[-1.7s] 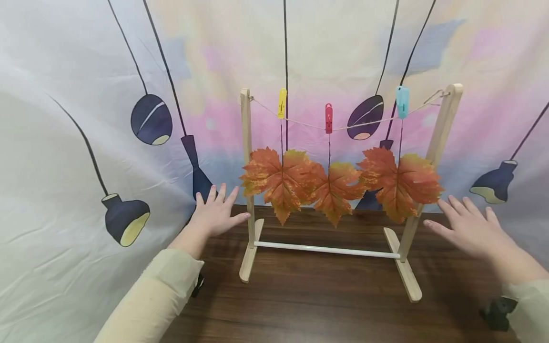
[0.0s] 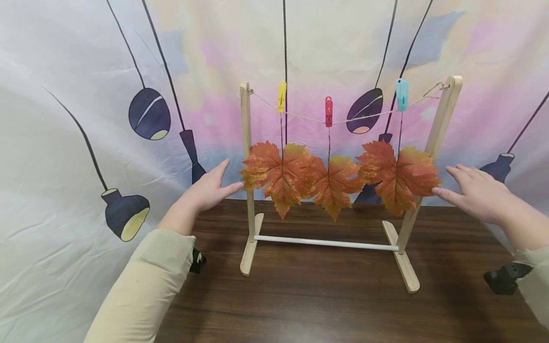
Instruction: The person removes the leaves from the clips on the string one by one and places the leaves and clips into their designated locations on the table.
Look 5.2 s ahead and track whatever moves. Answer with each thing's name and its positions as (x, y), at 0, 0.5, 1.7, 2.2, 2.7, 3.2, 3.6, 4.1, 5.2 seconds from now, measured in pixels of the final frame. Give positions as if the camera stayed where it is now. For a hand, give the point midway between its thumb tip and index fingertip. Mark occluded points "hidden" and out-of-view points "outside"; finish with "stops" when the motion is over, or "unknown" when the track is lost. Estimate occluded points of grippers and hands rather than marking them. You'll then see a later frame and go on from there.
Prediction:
left hand: (229, 170) (229, 162) (228, 141) (227, 132) (225, 121) (228, 119) (232, 119) (236, 122) (251, 124)
right hand: (436, 178) (439, 169) (450, 142) (451, 134) (454, 123) (457, 120) (457, 116) (450, 113) (424, 113)

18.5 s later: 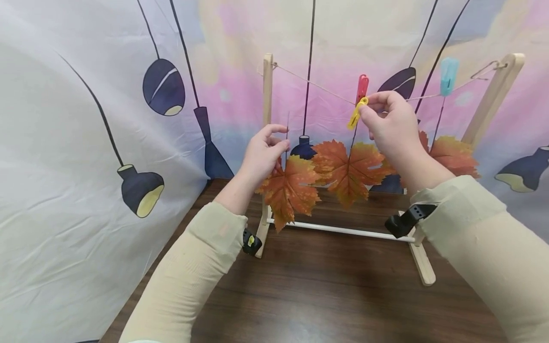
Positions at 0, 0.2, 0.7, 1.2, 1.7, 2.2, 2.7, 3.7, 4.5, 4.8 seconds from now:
orange maple leaf: (288, 189) (286, 193) (283, 200) (279, 207) (274, 211) (263, 218) (252, 223) (245, 233) (244, 241) (245, 245)
yellow clothespin: (358, 113) (361, 119) (372, 129) (377, 139) (377, 146) (376, 152) (381, 159) (391, 182) (398, 207) (401, 215)
left hand: (283, 134) (280, 138) (280, 149) (276, 156) (275, 161) (274, 171) (272, 182) (266, 196) (263, 209) (264, 213)
right hand: (357, 103) (360, 109) (371, 122) (378, 131) (376, 132) (376, 141) (382, 148) (393, 173) (399, 201) (402, 209)

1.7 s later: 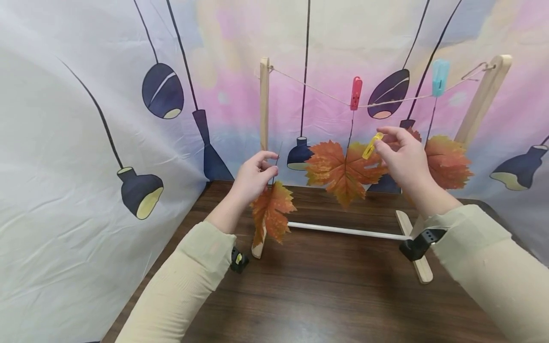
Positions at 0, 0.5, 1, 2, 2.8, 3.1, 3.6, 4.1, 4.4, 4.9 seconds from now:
orange maple leaf: (272, 212) (261, 219) (250, 223) (244, 234) (243, 241) (244, 246) (242, 250) (238, 253) (228, 249) (225, 248)
yellow clothespin: (372, 146) (371, 152) (377, 159) (387, 181) (394, 206) (397, 214) (402, 222) (406, 234) (406, 240) (415, 251)
left hand: (272, 162) (271, 172) (270, 182) (264, 197) (261, 210) (262, 214) (262, 219) (260, 224) (260, 229) (262, 237)
right hand: (370, 132) (371, 141) (377, 148) (389, 173) (395, 200) (398, 208) (405, 216) (409, 227) (410, 235) (418, 249)

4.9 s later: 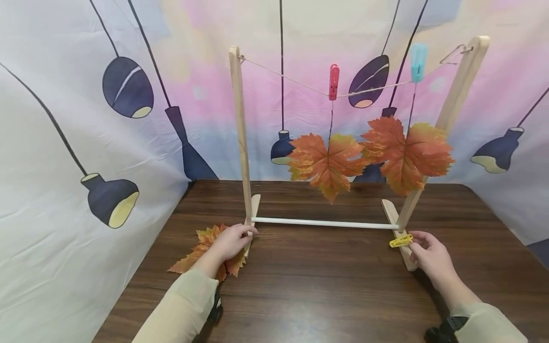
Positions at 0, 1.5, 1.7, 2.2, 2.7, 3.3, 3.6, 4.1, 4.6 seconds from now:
yellow clothespin: (401, 241) (419, 259) (417, 262) (410, 267) (399, 270) stops
right hand: (404, 238) (424, 259) (421, 262) (413, 268) (403, 274) (402, 276) (402, 276) (404, 271) (407, 267)

